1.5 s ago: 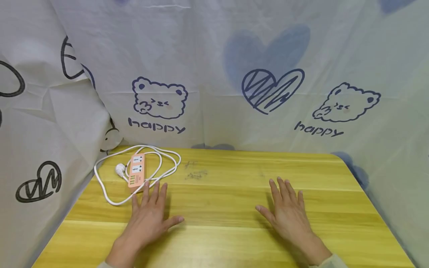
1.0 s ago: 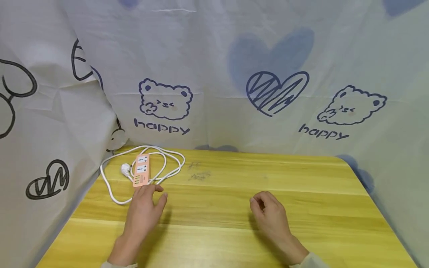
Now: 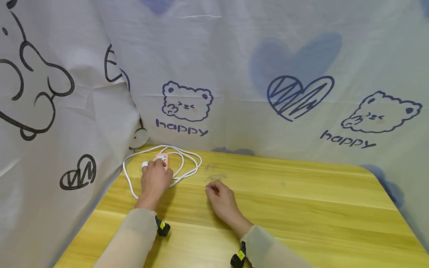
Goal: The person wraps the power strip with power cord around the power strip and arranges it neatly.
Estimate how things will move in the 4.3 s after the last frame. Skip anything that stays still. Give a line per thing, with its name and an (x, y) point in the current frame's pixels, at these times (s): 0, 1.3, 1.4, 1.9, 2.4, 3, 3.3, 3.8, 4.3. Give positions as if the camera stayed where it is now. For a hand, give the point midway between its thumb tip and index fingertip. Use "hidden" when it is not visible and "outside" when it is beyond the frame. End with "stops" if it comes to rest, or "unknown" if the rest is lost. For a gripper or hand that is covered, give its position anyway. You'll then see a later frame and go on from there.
pink power strip with white cord: (160, 165) (165, 156) (168, 154) (192, 157) (210, 159) (232, 157) (228, 153) (230, 161) (232, 166)
left hand: (167, 166) (164, 162) (166, 160) (190, 164) (207, 167) (230, 166) (232, 165) (233, 168) (229, 169)
right hand: (205, 185) (201, 178) (203, 177) (219, 165) (233, 160) (255, 161) (269, 163) (278, 159) (312, 153)

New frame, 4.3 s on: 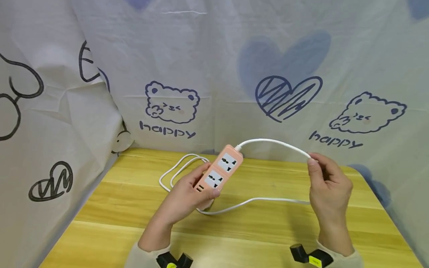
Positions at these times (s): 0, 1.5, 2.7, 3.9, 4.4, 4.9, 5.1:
pink power strip with white cord: (219, 172) (230, 213) (207, 162) (215, 171) (228, 203) (232, 218) (232, 220)
left hand: (216, 174) (221, 212) (207, 169) (207, 176) (215, 203) (219, 216) (222, 217)
right hand: (302, 156) (249, 193) (249, 176) (243, 200) (243, 207) (247, 195) (249, 193)

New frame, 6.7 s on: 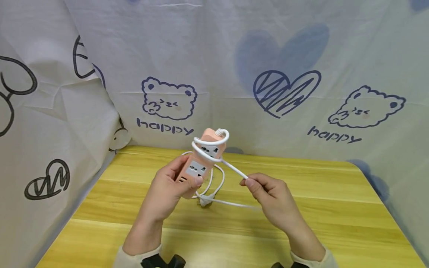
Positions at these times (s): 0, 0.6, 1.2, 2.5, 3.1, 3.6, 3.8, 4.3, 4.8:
pink power strip with white cord: (200, 162) (185, 152) (186, 152) (233, 220) (231, 203) (225, 175) (222, 172) (209, 163) (199, 160)
left hand: (201, 166) (186, 156) (185, 157) (220, 213) (225, 200) (221, 178) (218, 175) (206, 166) (195, 163)
right hand: (240, 180) (247, 184) (248, 197) (249, 178) (246, 177) (236, 182) (234, 180) (236, 182) (232, 192)

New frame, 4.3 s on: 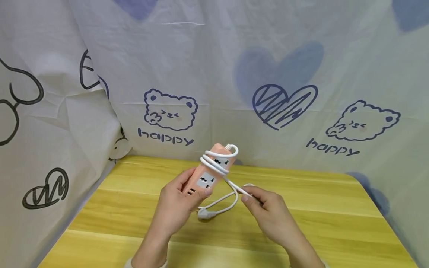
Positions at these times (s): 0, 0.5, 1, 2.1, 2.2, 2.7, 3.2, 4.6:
pink power strip with white cord: (208, 172) (199, 169) (203, 177) (228, 222) (228, 222) (234, 226) (231, 198) (201, 167)
left hand: (206, 175) (195, 173) (197, 181) (217, 218) (217, 218) (226, 222) (226, 198) (201, 173)
right hand: (236, 192) (231, 202) (231, 207) (240, 200) (240, 198) (240, 192) (244, 193) (241, 191)

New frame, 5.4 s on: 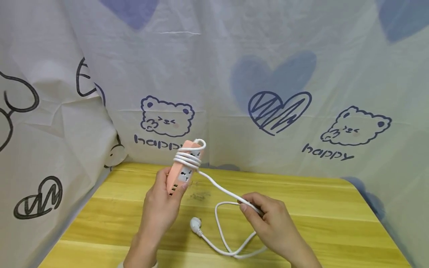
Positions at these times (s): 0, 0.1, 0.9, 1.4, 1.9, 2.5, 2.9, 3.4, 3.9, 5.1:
pink power strip with white cord: (184, 167) (191, 173) (226, 228) (232, 238) (230, 207) (210, 175) (189, 164) (186, 164) (202, 176) (227, 243)
left hand: (183, 174) (186, 178) (215, 225) (225, 235) (220, 206) (203, 178) (188, 169) (185, 169) (197, 179) (219, 238)
right hand: (237, 202) (236, 202) (237, 205) (243, 200) (236, 207) (233, 194) (238, 200) (242, 195) (239, 201) (232, 215)

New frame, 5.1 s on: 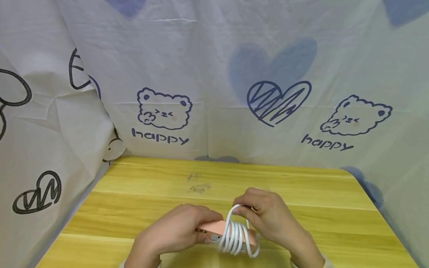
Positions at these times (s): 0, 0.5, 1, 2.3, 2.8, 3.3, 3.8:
pink power strip with white cord: (227, 234) (232, 230) (228, 192) (207, 172) (200, 168) (184, 158) (206, 176)
left hand: (218, 230) (222, 221) (219, 190) (201, 176) (194, 176) (180, 167) (197, 181)
right hand: (231, 207) (234, 197) (235, 196) (233, 195) (225, 199) (231, 197) (225, 209)

